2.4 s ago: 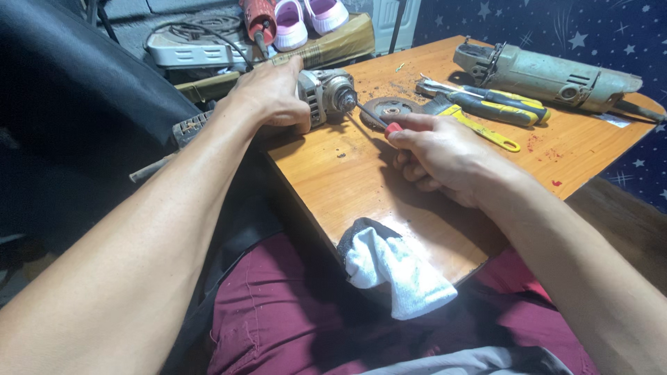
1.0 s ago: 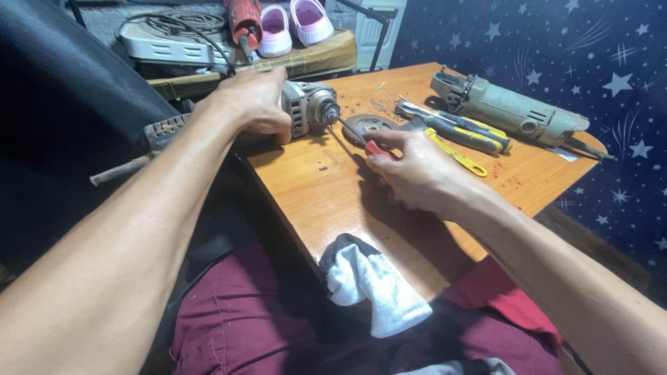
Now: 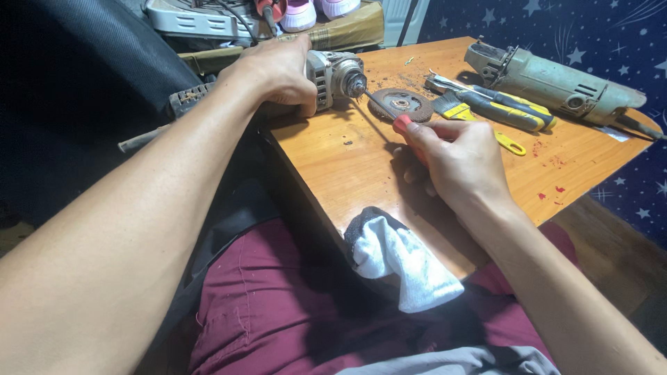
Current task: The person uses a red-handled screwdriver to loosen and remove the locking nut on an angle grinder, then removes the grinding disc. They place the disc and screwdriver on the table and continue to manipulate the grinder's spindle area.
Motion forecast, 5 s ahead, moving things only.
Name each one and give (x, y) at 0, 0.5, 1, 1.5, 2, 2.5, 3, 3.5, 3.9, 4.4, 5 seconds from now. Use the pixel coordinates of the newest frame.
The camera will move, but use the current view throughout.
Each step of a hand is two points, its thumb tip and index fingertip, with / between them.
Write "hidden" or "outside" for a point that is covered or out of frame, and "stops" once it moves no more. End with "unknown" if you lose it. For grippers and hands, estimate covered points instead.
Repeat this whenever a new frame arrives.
right hand: (403, 125)/(405, 149) (409, 131)/(408, 136) (403, 121)/(396, 125) (403, 150)/(404, 109) (420, 132)/(425, 132) (450, 118)/(427, 127) (415, 151)/(412, 146) (413, 142)/(416, 132) (422, 126)/(409, 130) (436, 109)/(424, 144) (420, 148)/(415, 145)

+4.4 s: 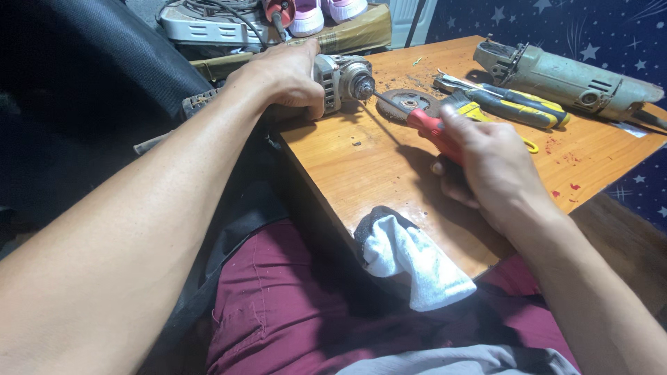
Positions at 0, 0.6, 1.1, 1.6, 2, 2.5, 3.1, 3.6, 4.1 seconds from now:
right hand: (443, 103)/(431, 139) (427, 143)/(423, 141) (424, 143)/(418, 132) (419, 143)/(414, 136) (429, 137)/(416, 137) (422, 139)/(420, 134) (430, 133)/(416, 133) (440, 115)/(422, 129) (459, 95)/(432, 122)

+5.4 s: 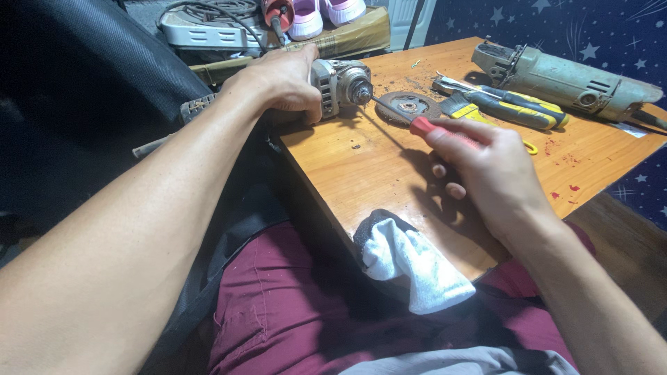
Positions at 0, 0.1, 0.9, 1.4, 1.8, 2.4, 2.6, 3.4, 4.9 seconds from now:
dark angle grinder with silver head: (326, 91) (327, 92) (328, 91) (341, 88) (356, 88) (357, 88) (358, 90) (362, 91) (348, 80)
left hand: (310, 124)/(307, 55) (310, 123)/(308, 58) (309, 122)/(309, 55) (324, 120)/(335, 48) (349, 120)/(364, 63) (350, 123)/(373, 71) (345, 124)/(371, 69) (349, 124)/(376, 69) (339, 115)/(358, 67)
right hand: (438, 139)/(428, 133) (472, 114)/(443, 124) (447, 133)/(438, 137) (445, 124)/(429, 137) (439, 128)/(433, 142) (449, 129)/(438, 144) (448, 118)/(432, 139) (446, 131)/(441, 141) (421, 126)/(422, 123)

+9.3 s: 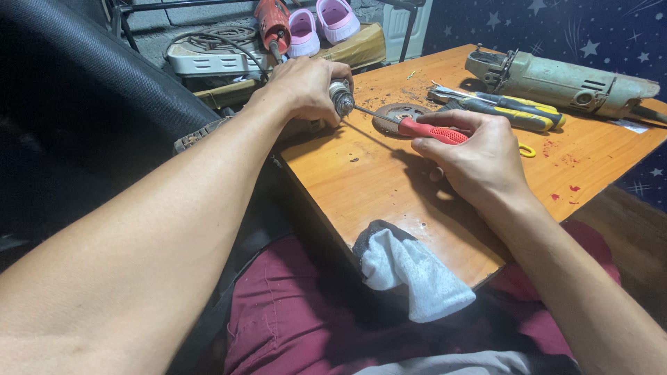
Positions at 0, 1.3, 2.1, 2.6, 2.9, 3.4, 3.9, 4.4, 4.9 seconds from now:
dark angle grinder with silver head: (338, 97) (316, 115) stops
left hand: (331, 129)/(348, 82) (348, 85)/(349, 81) stops
right hand: (415, 139)/(419, 126) (421, 133)/(421, 130) (428, 122)/(436, 152) (430, 109)/(436, 149) (421, 135)/(421, 132) (415, 135)/(419, 138) (419, 122)/(426, 147) (421, 114)/(430, 146) (422, 119)/(426, 137)

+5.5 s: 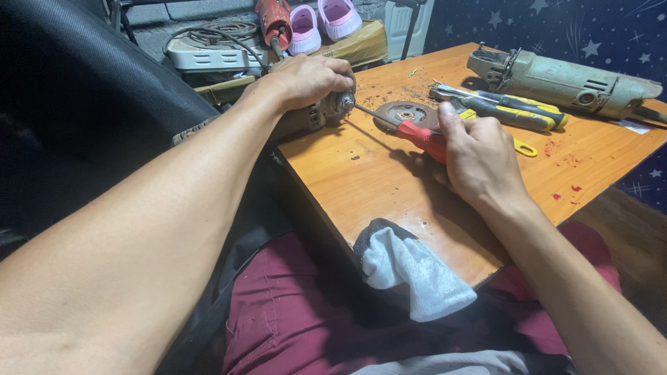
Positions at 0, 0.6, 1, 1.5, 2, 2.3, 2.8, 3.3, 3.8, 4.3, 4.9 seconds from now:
right hand: (437, 107)/(430, 149) (415, 131)/(418, 123) (437, 113)/(438, 156) (431, 117)/(436, 148) (424, 124)/(425, 128) (416, 124)/(421, 141) (422, 117)/(427, 151) (428, 117)/(434, 146) (420, 117)/(426, 135) (425, 119)/(430, 146) (413, 134)/(417, 119)

